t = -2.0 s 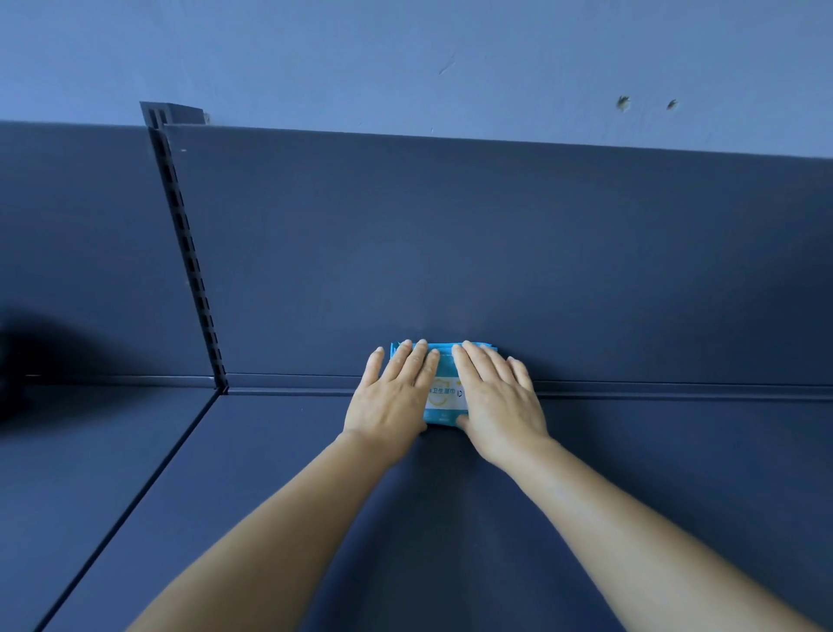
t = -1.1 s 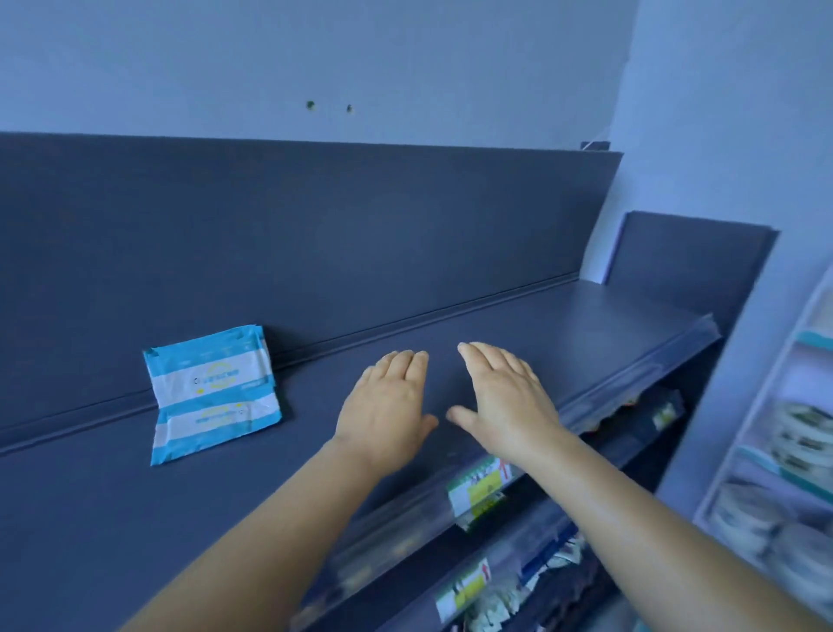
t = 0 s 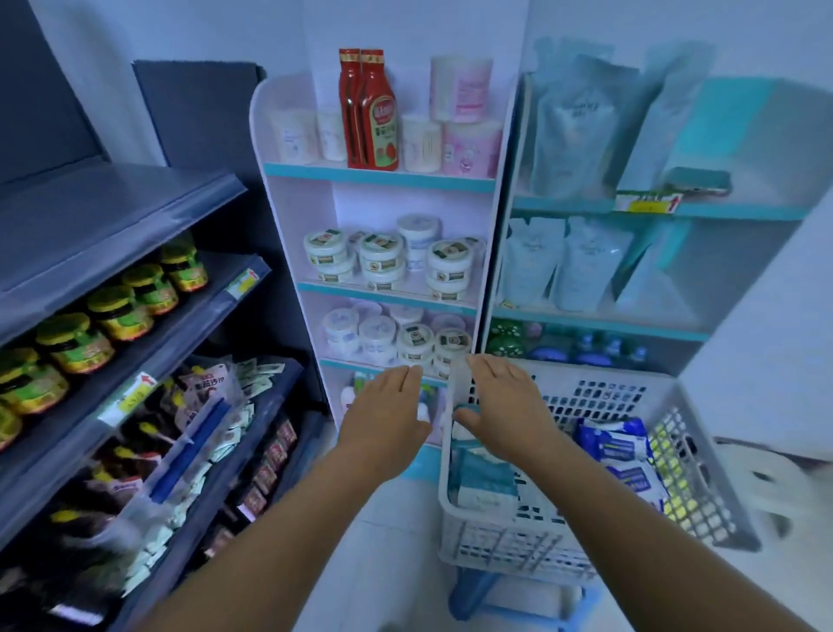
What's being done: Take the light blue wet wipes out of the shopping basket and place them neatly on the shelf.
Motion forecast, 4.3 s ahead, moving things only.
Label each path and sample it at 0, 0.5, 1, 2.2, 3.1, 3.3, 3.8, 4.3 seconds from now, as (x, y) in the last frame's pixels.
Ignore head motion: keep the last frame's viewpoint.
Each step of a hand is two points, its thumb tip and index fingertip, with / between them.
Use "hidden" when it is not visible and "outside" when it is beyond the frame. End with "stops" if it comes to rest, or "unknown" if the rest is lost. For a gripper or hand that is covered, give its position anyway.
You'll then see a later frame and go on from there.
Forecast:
bunch of light blue wet wipe packs: hidden (495, 426) (495, 426) (480, 440) (509, 443) (517, 439) (521, 473) (525, 444)
left hand: (435, 407)/(420, 350) (484, 409)/(480, 370) (487, 443)/(484, 411) (475, 477)/(474, 454) (476, 458)/(479, 434) (487, 444)/(485, 425) (488, 499)/(486, 487) (495, 462)/(485, 452)
right hand: (449, 403)/(467, 345) (501, 409)/(517, 376) (512, 440)/(515, 413) (501, 452)/(493, 427) (534, 447)/(536, 446) (542, 444)/(544, 440) (548, 460)/(547, 454) (554, 441)/(553, 436)

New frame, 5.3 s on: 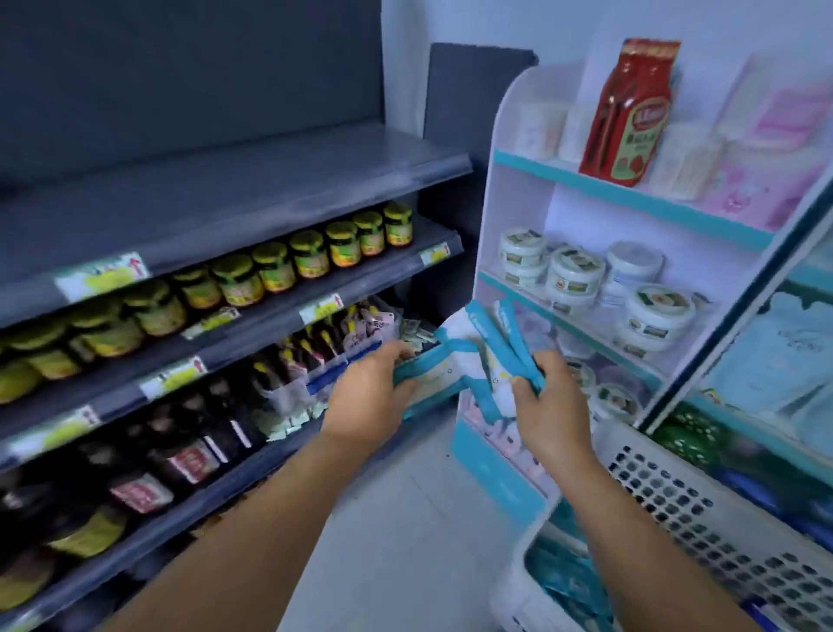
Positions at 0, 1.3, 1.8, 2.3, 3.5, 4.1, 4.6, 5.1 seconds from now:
bunch of light blue wet wipe packs: (471, 365) outside outside outside outside outside outside outside
left hand: (416, 376)/(414, 353) outside outside outside outside outside outside outside
right hand: (522, 375)/(525, 369) outside outside outside outside outside outside outside

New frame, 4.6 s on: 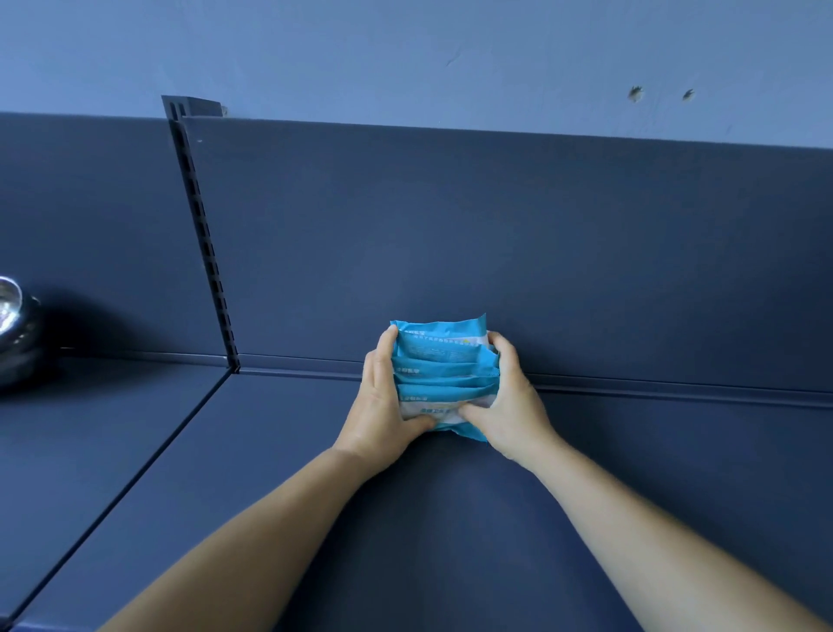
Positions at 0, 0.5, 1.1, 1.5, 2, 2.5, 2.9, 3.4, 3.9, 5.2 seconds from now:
bunch of light blue wet wipe packs: (445, 391) (448, 404) (448, 409) (444, 407) (442, 409) stops
left hand: (442, 419)/(395, 325) (435, 429)/(394, 324) (446, 437)/(403, 331) (449, 434)/(435, 340) (449, 454)/(425, 352) (431, 454)/(411, 382) (428, 450)/(428, 371) (439, 458)/(436, 376) (660, 572)/(656, 456) unknown
right hand: (449, 401)/(480, 333) (479, 339)/(474, 355) (480, 342)/(470, 347) (448, 370)/(454, 331) (440, 440)/(454, 363) (432, 458)/(485, 363) (430, 451)/(451, 364) (442, 461)/(474, 375) (653, 561)/(710, 465) unknown

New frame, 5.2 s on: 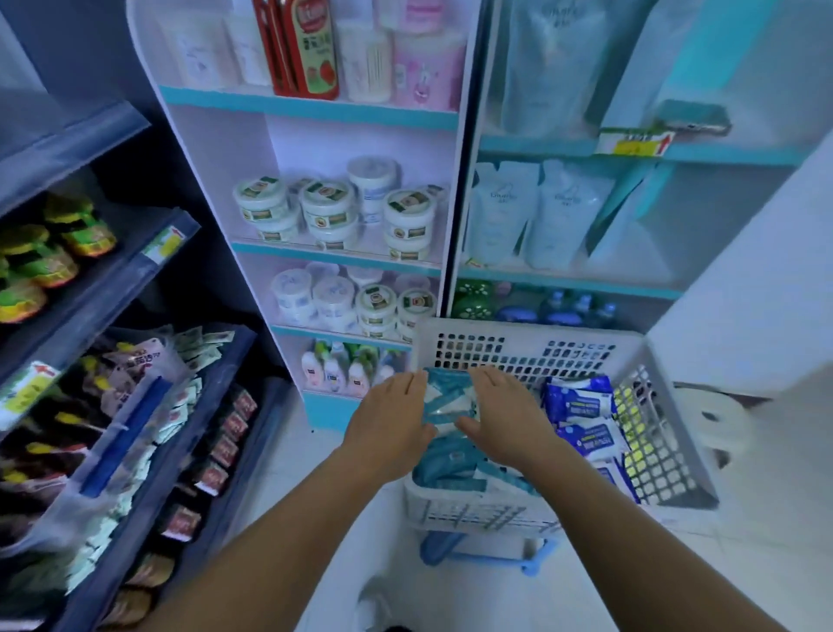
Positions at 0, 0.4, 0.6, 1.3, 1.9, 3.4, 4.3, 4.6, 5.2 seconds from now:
bunch of light blue wet wipe packs: (449, 391) (449, 391) (449, 391) (449, 391) (459, 390) (147, 379) hidden hidden hidden
left hand: (440, 413)/(426, 357) (460, 409)/(452, 369) (465, 406)/(456, 368) (451, 403)/(448, 372) (450, 400)/(450, 381) (60, 429)/(46, 412) unknown
right hand: (452, 411)/(470, 359) (473, 402)/(485, 367) (482, 403)/(489, 371) (479, 400)/(464, 372) (471, 402)/(467, 389) (209, 349)/(173, 329) unknown

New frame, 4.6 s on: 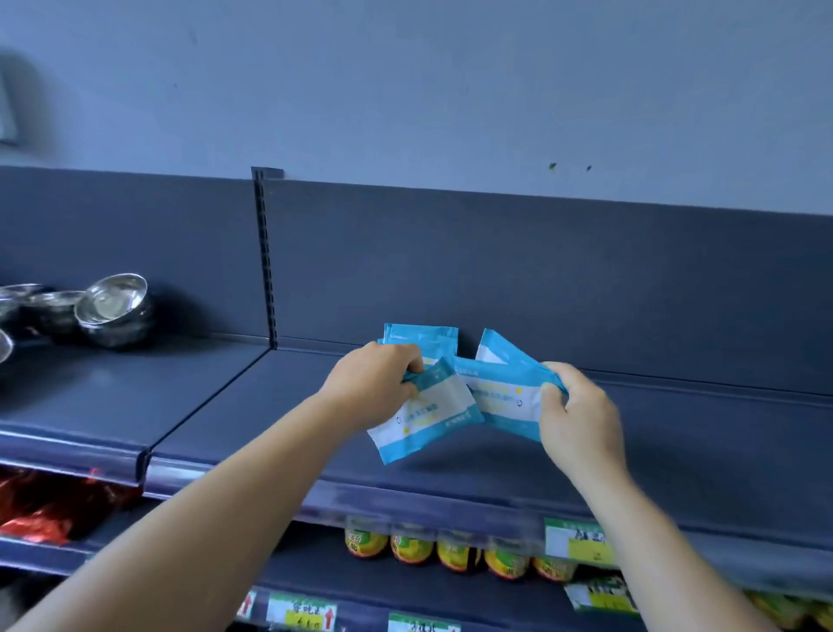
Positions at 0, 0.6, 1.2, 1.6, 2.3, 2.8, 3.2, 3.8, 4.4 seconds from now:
bunch of light blue wet wipe packs: (466, 395) (450, 417) (410, 436) (404, 438) (408, 425) (408, 405) (406, 393) (399, 409) (399, 409)
left hand: (408, 378)/(416, 368) (405, 417)/(413, 391) (386, 390)/(389, 380) (397, 449)/(392, 358) (395, 445)/(373, 372) (402, 422)/(372, 365) (407, 427)/(401, 361) (434, 438)/(435, 369) outside/(704, 548)
right hand: (557, 388)/(538, 364) (536, 387)/(517, 371) (457, 409)/(435, 407) (437, 403)/(436, 388) (412, 442)/(442, 384) (405, 423)/(453, 368) (400, 425)/(438, 355) (422, 431)/(464, 363) outside/(779, 589)

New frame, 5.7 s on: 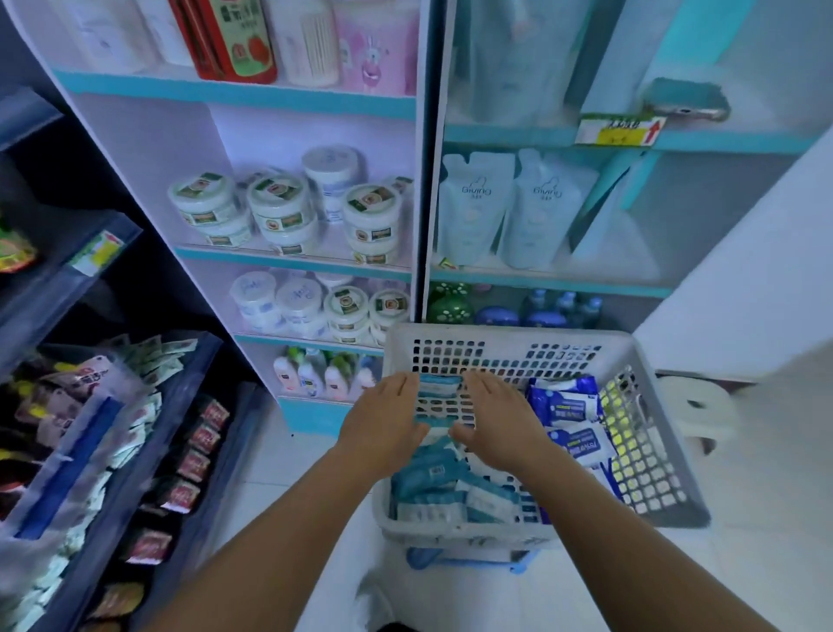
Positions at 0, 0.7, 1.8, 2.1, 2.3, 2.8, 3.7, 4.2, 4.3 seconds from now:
bunch of light blue wet wipe packs: (432, 463) (432, 463) (437, 468) (440, 469) (440, 467) (450, 442) (453, 432) (453, 387) (443, 374)
left hand: (432, 414)/(419, 362) (443, 451)/(430, 414) (417, 459)/(420, 435) (417, 458)/(421, 435) (419, 453)/(419, 435) (427, 444)/(428, 405) (423, 433)/(420, 422) (431, 385)/(413, 371) (419, 377)/(397, 360)
right hand: (446, 421)/(465, 364) (468, 437)/(467, 400) (456, 441)/(439, 430) (452, 449)/(442, 444) (452, 445)/(448, 445) (469, 430)/(468, 407) (478, 425)/(485, 413) (482, 373)/(487, 360) (472, 359)/(474, 349)

